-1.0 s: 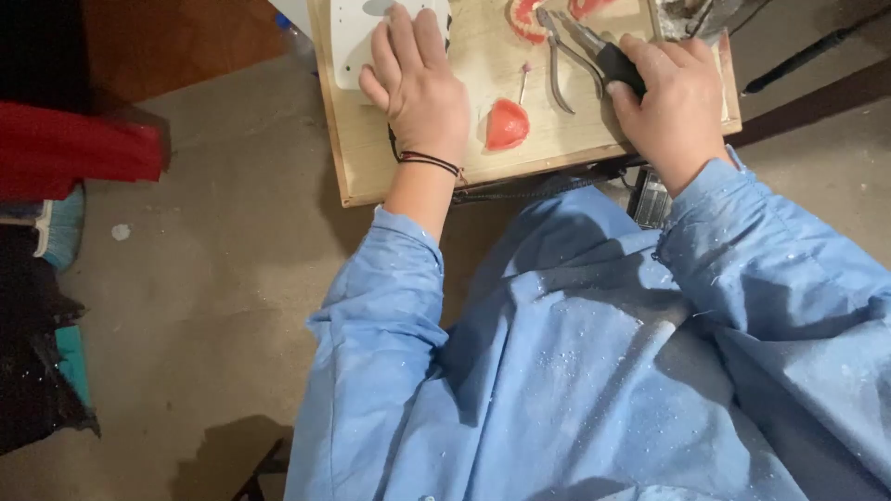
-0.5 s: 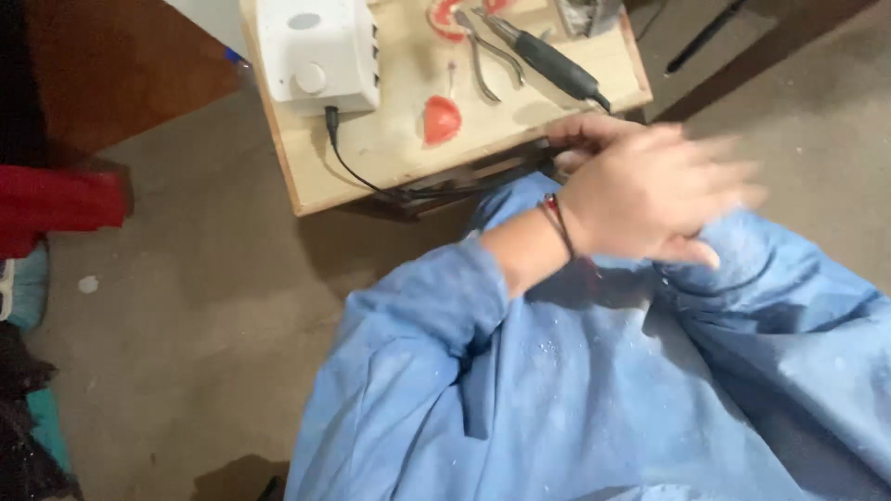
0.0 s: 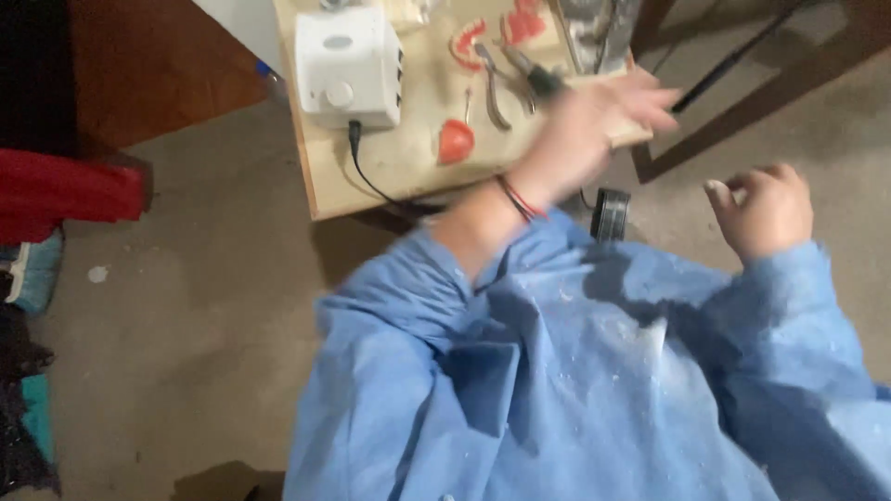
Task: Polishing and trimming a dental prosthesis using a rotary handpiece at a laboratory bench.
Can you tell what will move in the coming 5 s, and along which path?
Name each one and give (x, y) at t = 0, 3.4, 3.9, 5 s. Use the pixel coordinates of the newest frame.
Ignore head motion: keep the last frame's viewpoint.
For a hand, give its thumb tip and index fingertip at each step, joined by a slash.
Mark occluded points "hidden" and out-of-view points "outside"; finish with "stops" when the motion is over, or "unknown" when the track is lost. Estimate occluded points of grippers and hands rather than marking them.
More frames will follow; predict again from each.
cream plaster dental cast: hidden (404, 21) (403, 165) (463, 156)
pink upper denture with full palate: (455, 141) (455, 141) (451, 130) (547, 185)
left hand: (640, 105)/(673, 124) (415, 25)/(394, 13) (412, 183)/(391, 137) (457, 166)/(458, 129)
right hand: (709, 185)/(726, 190) (445, 38)/(448, 19) (463, 136)/(465, 116) (563, 224)/(549, 166)

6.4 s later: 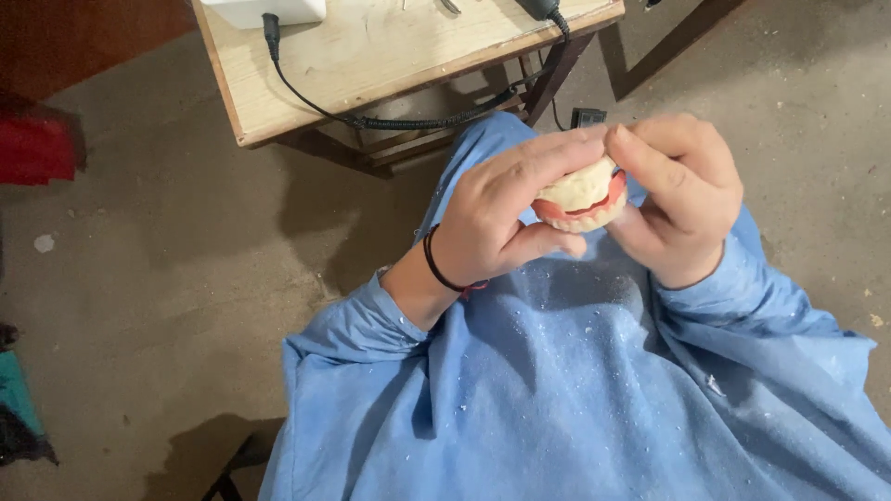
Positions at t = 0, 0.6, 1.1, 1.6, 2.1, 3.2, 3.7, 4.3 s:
cream plaster dental cast: (578, 185) (590, 221) (589, 225) (580, 217) (580, 219) (555, 178) (557, 188) (558, 199)
pink upper denture with full palate: (581, 214) (587, 246) (588, 249) (581, 240) (581, 242) (538, 201) (547, 212) (557, 220)
left hand: (587, 247)/(593, 148) (588, 262)/(598, 193) (592, 271)/(593, 199) (590, 264)/(581, 190) (590, 269)/(581, 190) (566, 197)/(531, 156) (566, 208)/(531, 175) (555, 191)/(540, 182)
right hand: (600, 186)/(615, 137) (620, 261)/(606, 180) (624, 261)/(607, 184) (607, 252)/(602, 181) (610, 253)/(599, 184) (566, 225)/(579, 167) (584, 217)/(576, 181) (546, 242)/(563, 183)

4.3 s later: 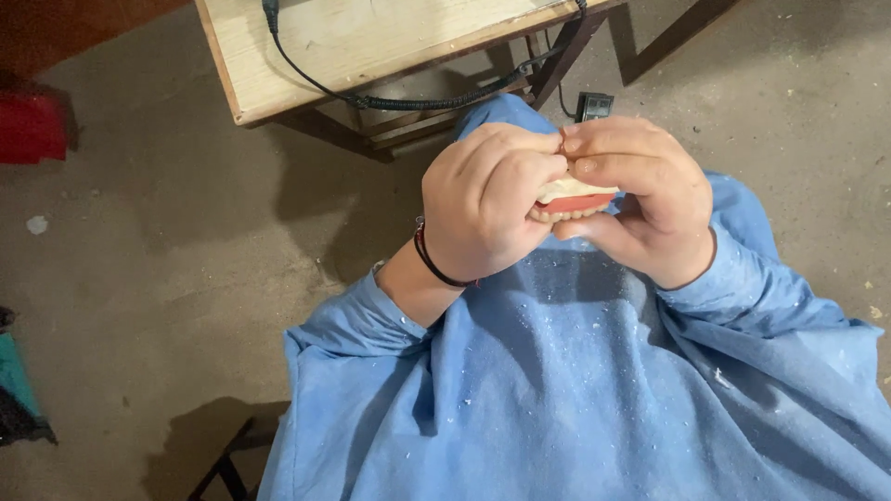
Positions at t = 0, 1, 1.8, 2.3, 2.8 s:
cream plaster dental cast: (574, 185) (564, 151) (584, 155) (501, 59) outside
pink upper denture with full palate: (572, 207) (565, 203) (570, 186) (471, 131) (337, 135)
left hand: (573, 176)/(556, 166) (585, 164)/(566, 169) (548, 154)/(560, 138) (447, 124)/(453, 99) (335, 132)/(337, 114)
right hand: (559, 230)/(579, 169) (587, 197)/(591, 158) (594, 205)/(594, 135) outside/(468, 60) outside

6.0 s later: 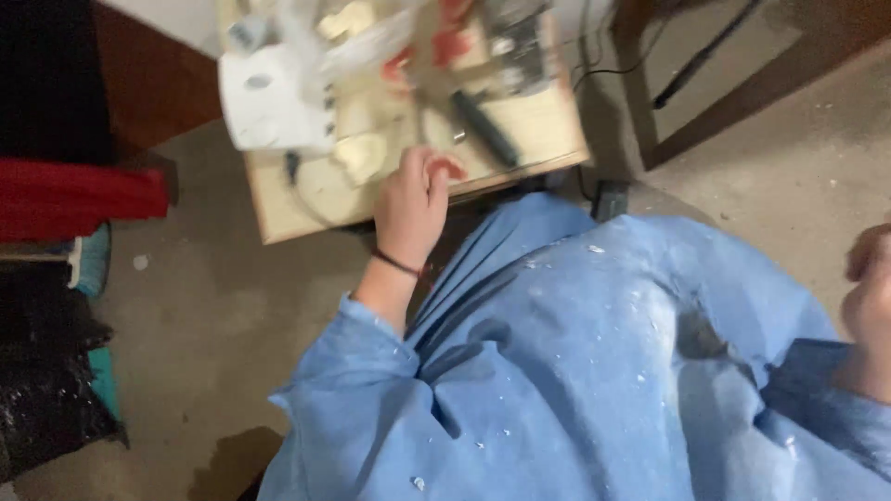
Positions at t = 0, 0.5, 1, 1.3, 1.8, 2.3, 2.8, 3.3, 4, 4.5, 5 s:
cream plaster dental cast: (361, 154) (353, 150) (357, 152) (409, 273) (458, 351) (472, 353) (479, 342) (475, 351) (473, 357) (473, 352) (470, 351)
pink upper denture with full palate: (444, 167) (418, 145) stops
small dark-handled carving knife: hidden (567, 287) (543, 293) (525, 311) (539, 352) (532, 360) (546, 349) (530, 362) (529, 364) (524, 365) (520, 362)
left hand: (436, 172)/(432, 156) (382, 154)/(363, 128) (380, 145)/(361, 129) (437, 266)/(424, 242) (494, 336)/(499, 332) (506, 347)/(509, 337) (485, 328)/(509, 326) (507, 339)/(502, 330) (499, 339)/(499, 335) (493, 334)/(500, 335) (489, 337)/(496, 337)
right hand: outside/(856, 274) (566, 297)/(568, 285) (539, 301)/(532, 292) (521, 312)/(511, 292) (532, 349)/(554, 359) (516, 357)/(543, 371) (540, 343)/(564, 362) (515, 361)/(547, 374) (514, 366)/(544, 376) (509, 363)/(536, 378) (505, 361)/(534, 378)

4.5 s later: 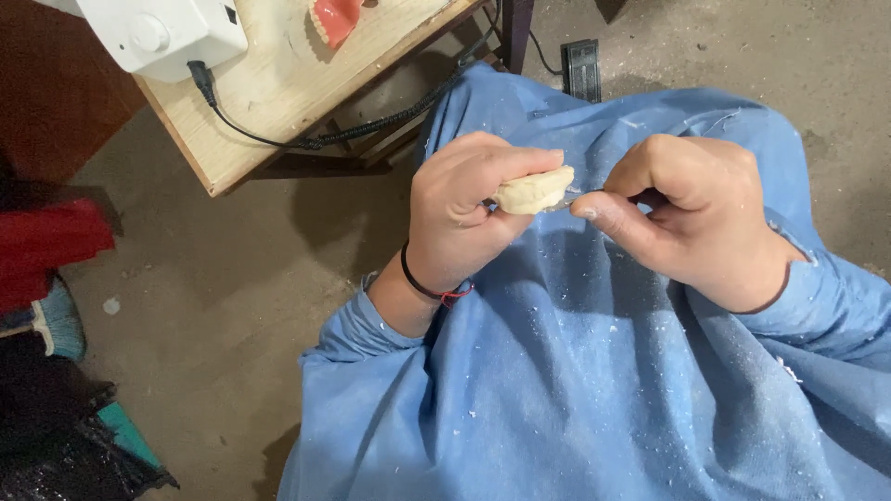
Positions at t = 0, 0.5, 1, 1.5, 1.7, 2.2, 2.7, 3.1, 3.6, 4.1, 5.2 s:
cream plaster dental cast: (533, 191) (528, 194) (528, 189) (531, 189) (532, 188) (524, 181) (523, 180) (528, 182) (530, 179) (536, 180) (539, 171)
small dark-handled carving knife: (599, 198) (592, 197) (582, 189) (587, 199) (585, 195) (575, 180) (573, 192) (576, 193) (577, 190) (580, 193) (580, 171)
right hand: (579, 204)/(621, 207) (572, 205)/(618, 209) (567, 196)/(614, 198) (579, 201)/(616, 208) (578, 198)/(618, 205) (568, 180)/(611, 194) (565, 195)/(614, 192) (571, 195)/(614, 196) (568, 193)/(619, 196) (583, 193)/(627, 198) (579, 174)/(626, 174)

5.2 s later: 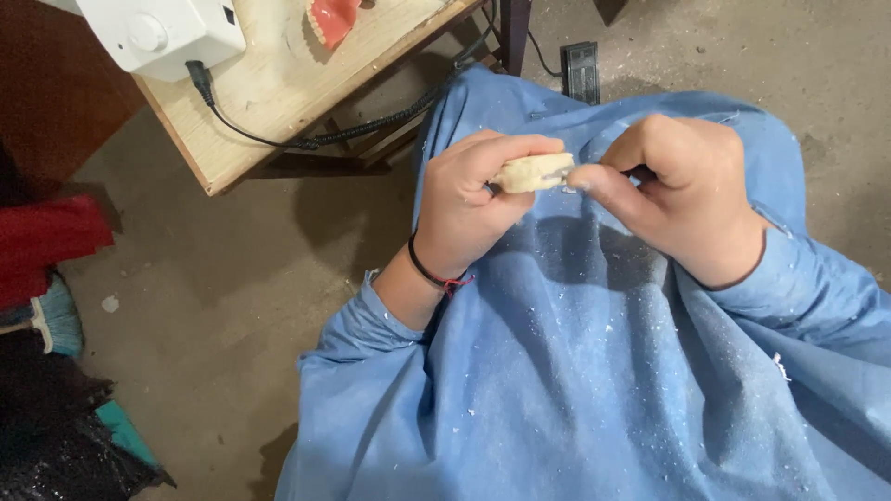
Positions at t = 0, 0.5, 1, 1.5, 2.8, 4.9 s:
cream plaster dental cast: (533, 173) (531, 179) (524, 177) (511, 159) (510, 140) (315, 114)
small dark-handled carving knife: (574, 173) (572, 189) (566, 181) (648, 134) (624, 154) hidden
left hand: (524, 181)/(556, 150) (544, 174)/(553, 150) (530, 170)/(544, 153) (524, 154)/(523, 130) (504, 127)/(514, 113) (327, 132)/(287, 91)
right hand: (573, 176)/(619, 176) (576, 186)/(617, 195) (567, 179)/(606, 196) (597, 121)/(640, 135) (574, 146)/(629, 161) outside

